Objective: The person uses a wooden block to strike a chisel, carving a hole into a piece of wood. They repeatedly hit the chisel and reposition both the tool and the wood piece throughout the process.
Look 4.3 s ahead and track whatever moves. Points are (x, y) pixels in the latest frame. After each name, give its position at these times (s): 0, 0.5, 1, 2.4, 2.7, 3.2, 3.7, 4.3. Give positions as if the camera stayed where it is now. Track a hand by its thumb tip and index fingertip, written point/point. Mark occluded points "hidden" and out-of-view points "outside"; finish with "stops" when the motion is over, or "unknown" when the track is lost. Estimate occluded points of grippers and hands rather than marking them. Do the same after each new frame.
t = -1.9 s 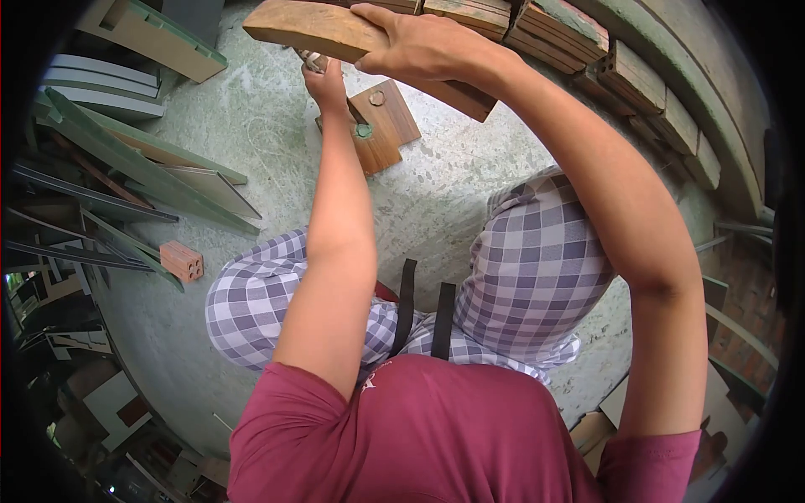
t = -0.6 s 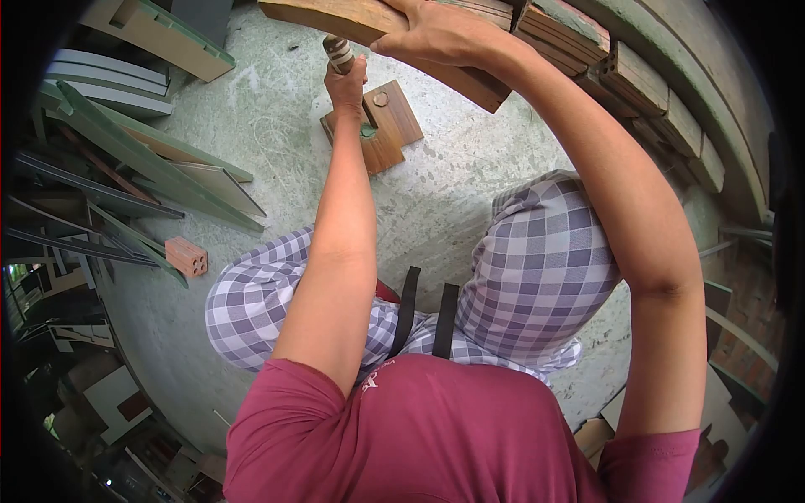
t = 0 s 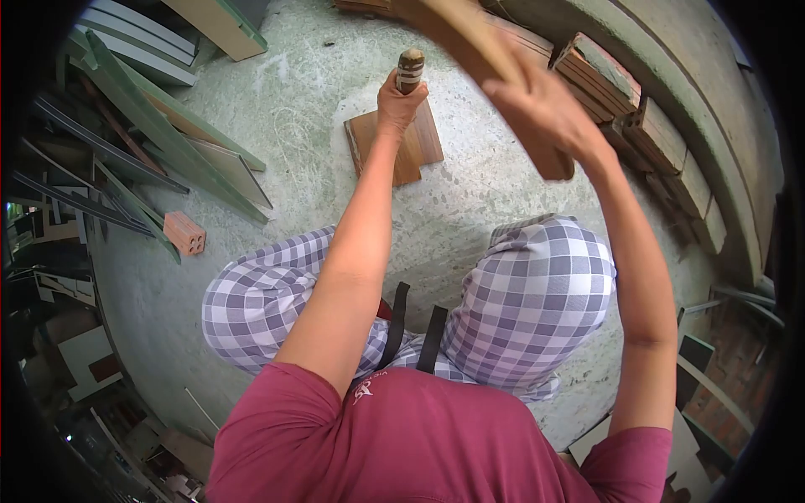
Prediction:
long wooden block: (497, 70) (485, 100) (497, 210) (534, 135) (592, 98) (490, 67) (508, 55) (568, 4)
chisel with wooden handle: (401, 97) (415, 114) (352, 94) (380, 81) (399, 81) stops
notched wood board with holes: (395, 146) (395, 146) (392, 157) (389, 122) stops
left hand: (426, 85)/(416, 77) (440, 101)/(428, 93) (367, 69)/(356, 67) (399, 60)/(380, 59) (421, 68)/(408, 60) (422, 70)/(410, 61) stops
right hand: (485, 88)/(502, 30) (484, 124)/(490, 76) (519, 228)/(511, 188) (543, 174)/(556, 141) (590, 105)/(608, 65) (503, 110)/(514, 52) (518, 89)/(525, 29) (555, 17)/outside

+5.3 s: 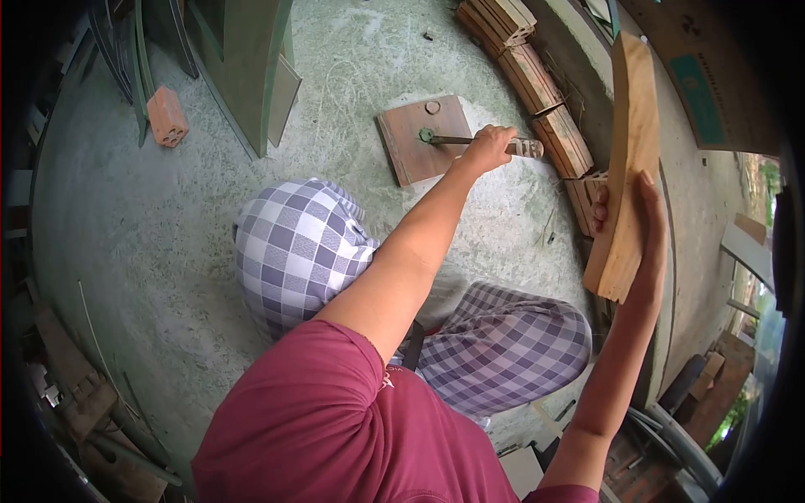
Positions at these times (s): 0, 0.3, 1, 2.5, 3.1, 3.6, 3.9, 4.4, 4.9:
long wooden block: (630, 170) (604, 166) (612, 164) (531, 114) (502, 132) (568, 127) (569, 123) (565, 127) (555, 120)
chisel with wooden handle: (485, 143) (475, 159) (463, 112) (457, 108) (453, 112) (409, 83) (370, 102) (374, 96) (388, 96)
left hand: (507, 155)/(510, 139) (494, 174)/(500, 165) (484, 108)/(477, 92) (476, 103)/(466, 92) (474, 105)/(468, 94) (415, 60)/(395, 60) (363, 79)/(346, 90) (372, 76)/(352, 81) (397, 80)/(366, 73)
right hand: (647, 172)/(613, 178) (629, 185)/(591, 182) (628, 167)/(596, 170) (513, 129)/(564, 109) (498, 145)/(535, 115) (573, 118)/(573, 114) (575, 115)/(569, 105) (575, 117)/(569, 107) (538, 114)/(576, 72)

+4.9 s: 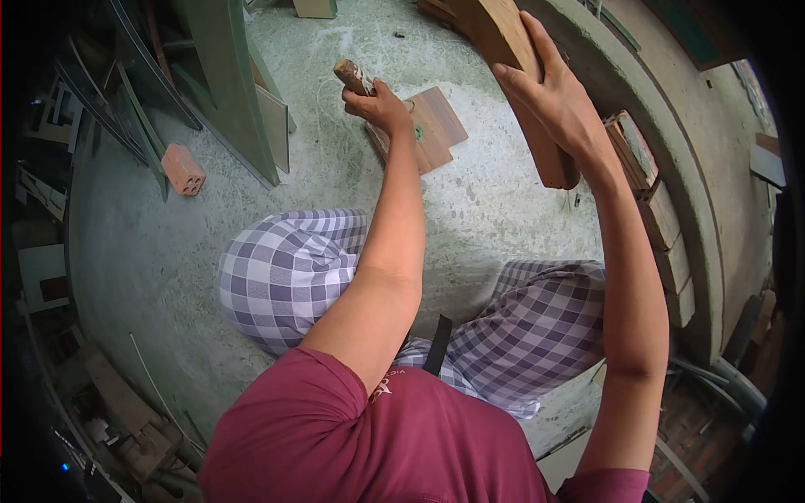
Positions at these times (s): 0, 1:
long wooden block: (522, 75) (444, 54)
chisel with wooden handle: (374, 101) (390, 117)
left hand: (377, 84)/(346, 85) (393, 89)/(366, 95)
right hand: (499, 74)/(528, 20) (463, 95)/(455, 9)

